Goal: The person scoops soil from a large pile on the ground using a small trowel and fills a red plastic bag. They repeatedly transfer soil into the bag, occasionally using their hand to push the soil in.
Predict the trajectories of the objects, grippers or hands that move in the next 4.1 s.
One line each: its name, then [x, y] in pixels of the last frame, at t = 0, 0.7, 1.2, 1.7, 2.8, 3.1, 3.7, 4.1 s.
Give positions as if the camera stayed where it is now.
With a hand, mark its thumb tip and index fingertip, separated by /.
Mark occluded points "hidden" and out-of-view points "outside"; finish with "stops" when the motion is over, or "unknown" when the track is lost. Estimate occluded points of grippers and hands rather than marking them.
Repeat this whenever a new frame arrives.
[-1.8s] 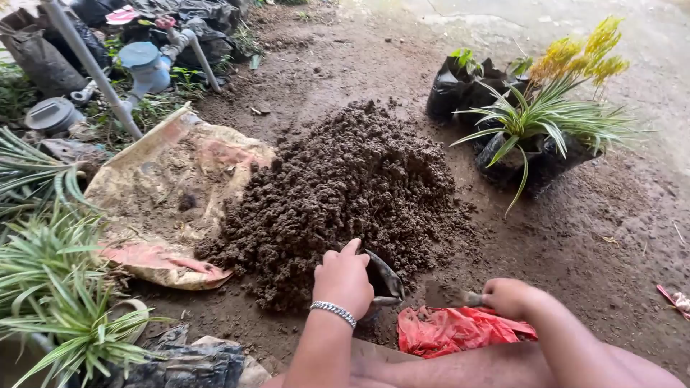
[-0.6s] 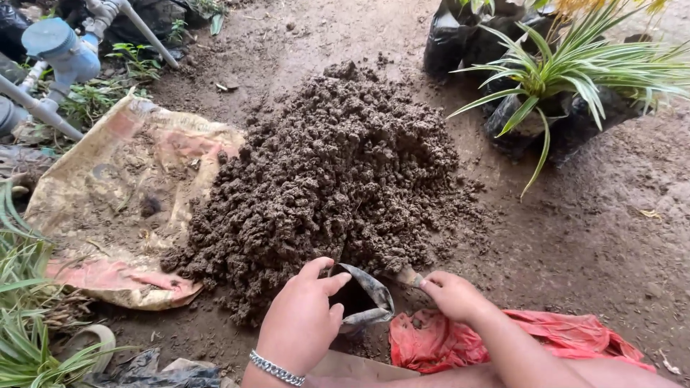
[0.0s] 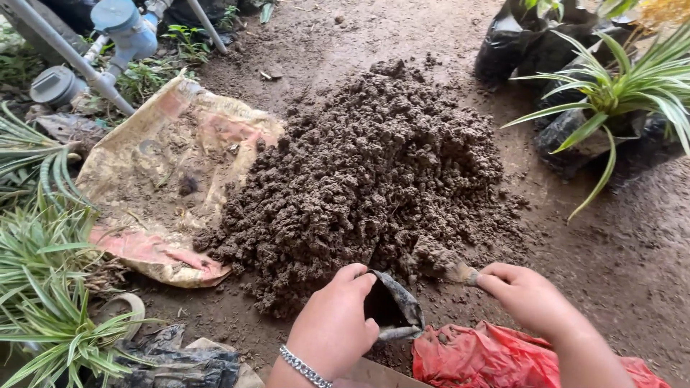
small trowel with dark handle: [467, 276] [420, 319] [408, 319] [407, 329] [459, 258] [452, 258] [460, 257] [458, 259]
left hand: [367, 323]/[371, 281] [378, 334]/[387, 282] [388, 337]/[390, 273] [380, 337]/[391, 269] [373, 330]/[383, 263] stops
right hand: [478, 277]/[474, 291] [421, 331]/[425, 328] [411, 334]/[418, 325] [414, 349]/[421, 342] [457, 260]/[457, 262] [448, 262]/[447, 265] [452, 265]/[451, 263] [451, 262]/[451, 260]

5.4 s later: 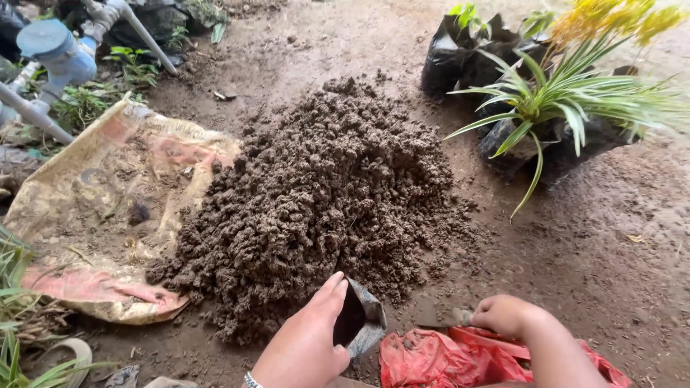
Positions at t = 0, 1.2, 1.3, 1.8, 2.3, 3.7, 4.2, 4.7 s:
small trowel with dark handle: [457, 318] [415, 307] [412, 304] [423, 292] [419, 326] [360, 353] [478, 286] [460, 290]
small black plastic planting bag: [358, 318] [353, 315] [353, 313] [357, 317] [350, 306] [354, 311] [362, 311] [361, 311]
right hand: [472, 320]/[476, 326] [422, 311]/[428, 325] [417, 307]/[424, 322] [428, 298]/[427, 313] [430, 329]/[426, 333] [366, 351]/[373, 346] [490, 285]/[484, 289] [477, 295]/[472, 302]

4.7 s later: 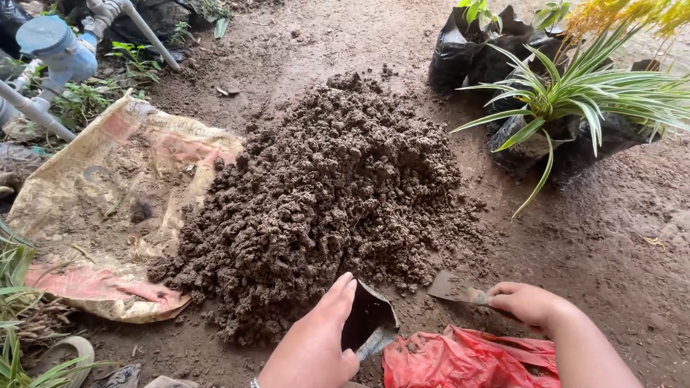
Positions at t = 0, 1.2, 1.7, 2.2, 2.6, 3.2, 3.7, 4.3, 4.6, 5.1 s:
small trowel with dark handle: [471, 294] [450, 285] [441, 287] [386, 320] [367, 341] [375, 331] [388, 320] [400, 294] [420, 270] [402, 284]
small black plastic planting bag: [370, 320] [367, 323] [366, 322] [364, 321] [360, 310] [357, 317] [359, 321] [359, 321] [362, 320] [353, 326]
left hand: [346, 356]/[351, 279] [342, 359]/[349, 282] [343, 358]/[349, 282] [346, 361]/[355, 282] [344, 359]/[356, 284] [343, 363]/[354, 286] [340, 359]/[351, 279] [337, 355]/[343, 281] [333, 360]/[355, 278] [327, 367]/[340, 307]
right hand: [488, 300]/[483, 307] [460, 285]/[453, 291] [453, 287]/[441, 296] [384, 333]/[379, 323] [359, 342]/[366, 333] [364, 335]/[364, 324] [380, 329]/[377, 323] [393, 308]/[397, 300] [414, 274]/[417, 274] [399, 292]/[396, 294]

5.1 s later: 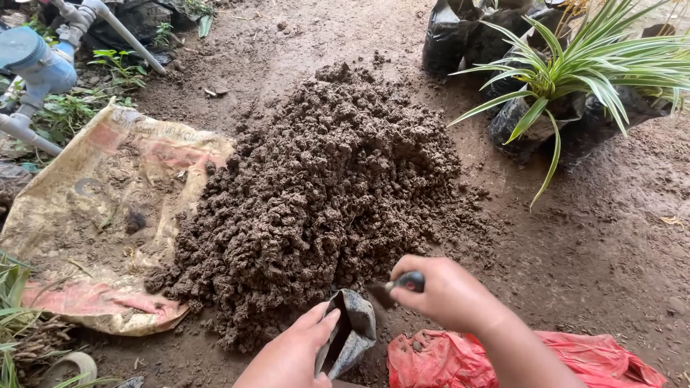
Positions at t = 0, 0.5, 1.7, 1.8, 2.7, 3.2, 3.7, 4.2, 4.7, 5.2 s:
small trowel with dark handle: [396, 287] [370, 280] [386, 260] [378, 270] [377, 274] [406, 269] [425, 334] [437, 313] [432, 272] [453, 287]
small black plastic planting bag: [349, 331] [353, 332] [353, 323] [357, 328] [361, 337] [361, 338] [358, 346] [357, 344] [358, 334] [361, 316]
left hand: [324, 376]/[336, 312] [354, 385]/[347, 316] [356, 363]/[362, 328] [374, 346]/[377, 340] outside/[373, 354] [379, 375]/[371, 373] [337, 339]/[340, 343] [322, 359]/[336, 334] [321, 334]/[331, 305] [320, 329]/[332, 297]
right hand: [393, 296]/[391, 298] [368, 291]/[366, 286] [386, 271]/[386, 274] [376, 279]/[377, 280] [374, 275]/[377, 277] [402, 270]/[404, 271] [385, 381]/[372, 373] [409, 352]/[386, 353] [412, 319]/[385, 324] [419, 294]/[410, 266]

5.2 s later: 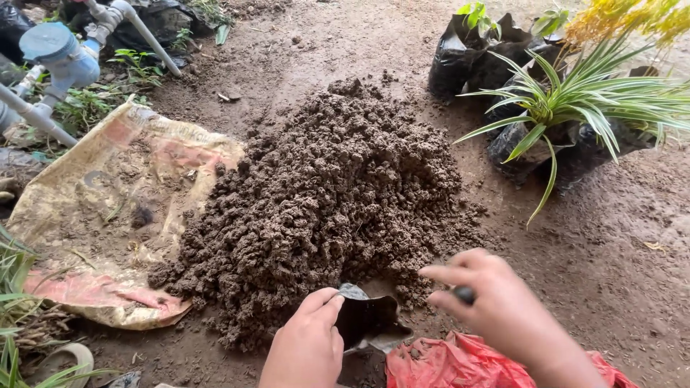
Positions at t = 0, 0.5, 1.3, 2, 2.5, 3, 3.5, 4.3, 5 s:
small trowel with dark handle: [461, 294] [497, 316] [460, 320] [461, 314] [443, 300] [454, 286] [447, 308] [387, 333] [388, 324]
left hand: [329, 331]/[340, 300] [333, 334]/[339, 298] [345, 338]/[339, 294] [345, 340]/[341, 296] [349, 344]/[341, 296] [346, 348]/[343, 292] [355, 349]/[348, 283] [356, 354]/[360, 291] [354, 351]/[360, 290]
right hand: [429, 300]/[420, 273] [516, 319]/[522, 321] [473, 331]/[475, 334] [468, 321]/[470, 327] [447, 305]/[443, 311] [463, 291]/[458, 297] [450, 311]/[449, 323] [384, 343]/[383, 329] [387, 334]/[387, 324]

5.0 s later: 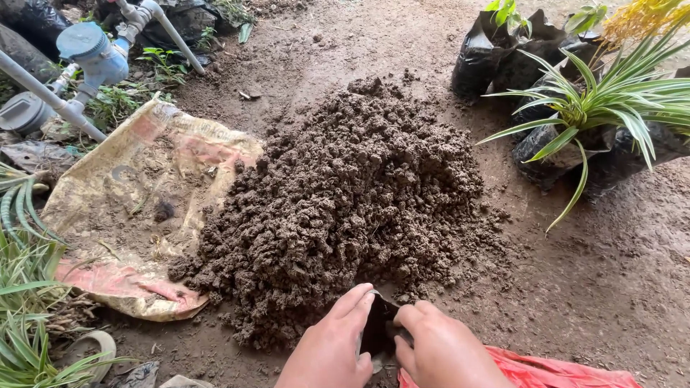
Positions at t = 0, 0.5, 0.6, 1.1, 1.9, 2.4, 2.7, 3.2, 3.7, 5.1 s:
small trowel with dark handle: [399, 332] [505, 293] [490, 301] [450, 341] [435, 314] [447, 308] [455, 297] [460, 322] [405, 335] [392, 351]
small black plastic planting bag: [378, 328] [365, 321] [368, 324] [374, 329] [375, 332] [377, 333] [380, 333] [369, 334] [377, 329] [377, 330]
left hand: [364, 357]/[371, 295] [338, 347]/[342, 284] [339, 348]/[344, 286] [344, 352]/[352, 288] [345, 356]/[355, 292] [346, 358]/[355, 296] [348, 359]/[360, 293] [357, 361]/[362, 294] [361, 360]/[373, 293] [357, 356]/[376, 292]
right hand: [398, 342]/[398, 331] [523, 308]/[518, 295] [503, 307]/[507, 310] [470, 348]/[476, 357] [447, 320]/[446, 331] [459, 314]/[461, 324] [465, 303]/[462, 313] [467, 322]/[464, 337] [394, 346]/[401, 324] [377, 353]/[391, 346]

